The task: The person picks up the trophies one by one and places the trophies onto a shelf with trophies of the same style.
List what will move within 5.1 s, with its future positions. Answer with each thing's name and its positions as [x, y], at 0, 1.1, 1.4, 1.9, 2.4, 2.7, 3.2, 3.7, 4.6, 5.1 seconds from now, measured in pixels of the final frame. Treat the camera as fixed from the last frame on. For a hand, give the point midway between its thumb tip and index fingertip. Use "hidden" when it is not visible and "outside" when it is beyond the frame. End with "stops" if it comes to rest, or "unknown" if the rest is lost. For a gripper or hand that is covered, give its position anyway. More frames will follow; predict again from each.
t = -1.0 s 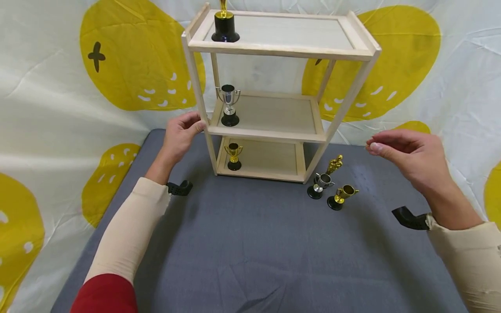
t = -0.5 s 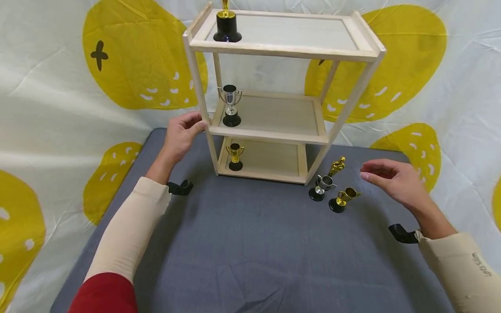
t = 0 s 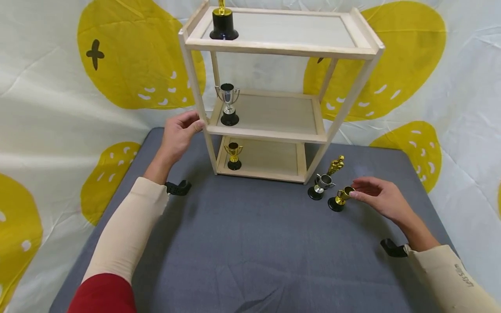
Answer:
small gold statuette trophy: [334, 168] [334, 168] [334, 168] [334, 168] [334, 168] [334, 168] [333, 169] [333, 168] [350, 163] [363, 160]
right hand: [358, 188] [349, 196] [347, 193] [350, 184] [349, 166] [345, 164] [343, 164] [342, 165] [366, 152] [381, 146]

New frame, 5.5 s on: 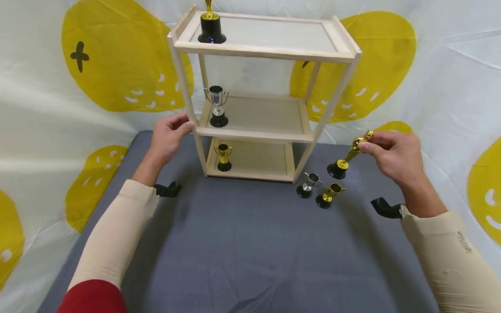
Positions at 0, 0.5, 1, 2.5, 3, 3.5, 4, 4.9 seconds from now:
small gold statuette trophy: [349, 156] [346, 157] [332, 162] [298, 167] [289, 168] [280, 168] [273, 168] [261, 165]
right hand: [367, 142] [362, 143] [348, 148] [311, 155] [300, 158] [291, 158] [282, 157] [270, 155]

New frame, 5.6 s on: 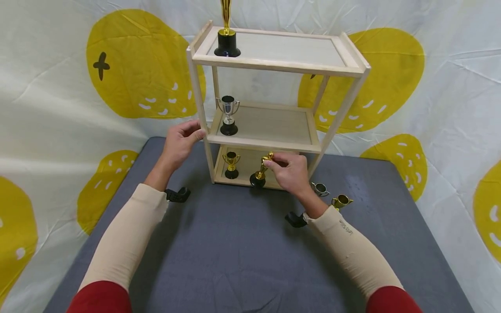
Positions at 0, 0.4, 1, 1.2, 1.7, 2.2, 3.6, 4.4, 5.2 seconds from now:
small gold statuette trophy: [262, 170] [258, 168] [256, 164] [256, 164] [255, 164] [254, 163] [249, 164] stops
right hand: [270, 160] [266, 160] [263, 159] [262, 158] [261, 156] [259, 156] [254, 152] stops

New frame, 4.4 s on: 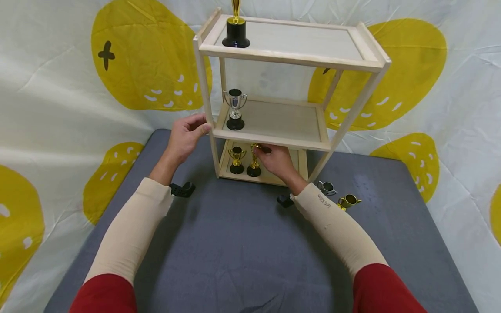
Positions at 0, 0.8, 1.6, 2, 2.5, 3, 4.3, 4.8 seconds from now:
right hand: [258, 145] [258, 146] [280, 155] [296, 166] [327, 178] [360, 184] [349, 205] [351, 206]

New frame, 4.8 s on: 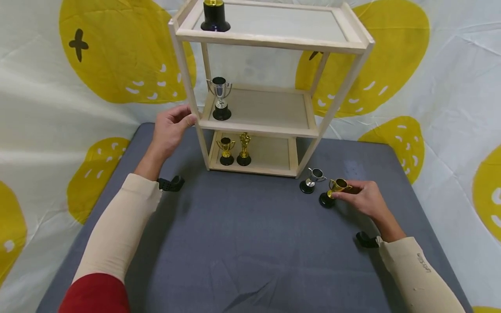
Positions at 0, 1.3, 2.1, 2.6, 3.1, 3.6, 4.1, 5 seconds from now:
small gold cup trophy: [333, 193] [338, 191] [339, 191] [340, 188] [340, 185] [336, 183] [334, 181] [330, 177]
right hand: [340, 193] [344, 192] [345, 191] [345, 189] [344, 187] [341, 185] [339, 183] [333, 179]

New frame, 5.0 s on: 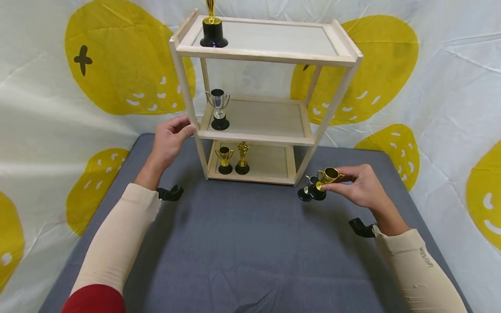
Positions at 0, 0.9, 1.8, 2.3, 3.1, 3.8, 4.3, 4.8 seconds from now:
small gold cup trophy: [323, 183] [316, 178] [308, 171] [303, 167] [295, 160] [289, 152] [286, 146] [284, 140]
right hand: [329, 185] [322, 180] [315, 174] [308, 171] [301, 162] [295, 155] [292, 149] [289, 143]

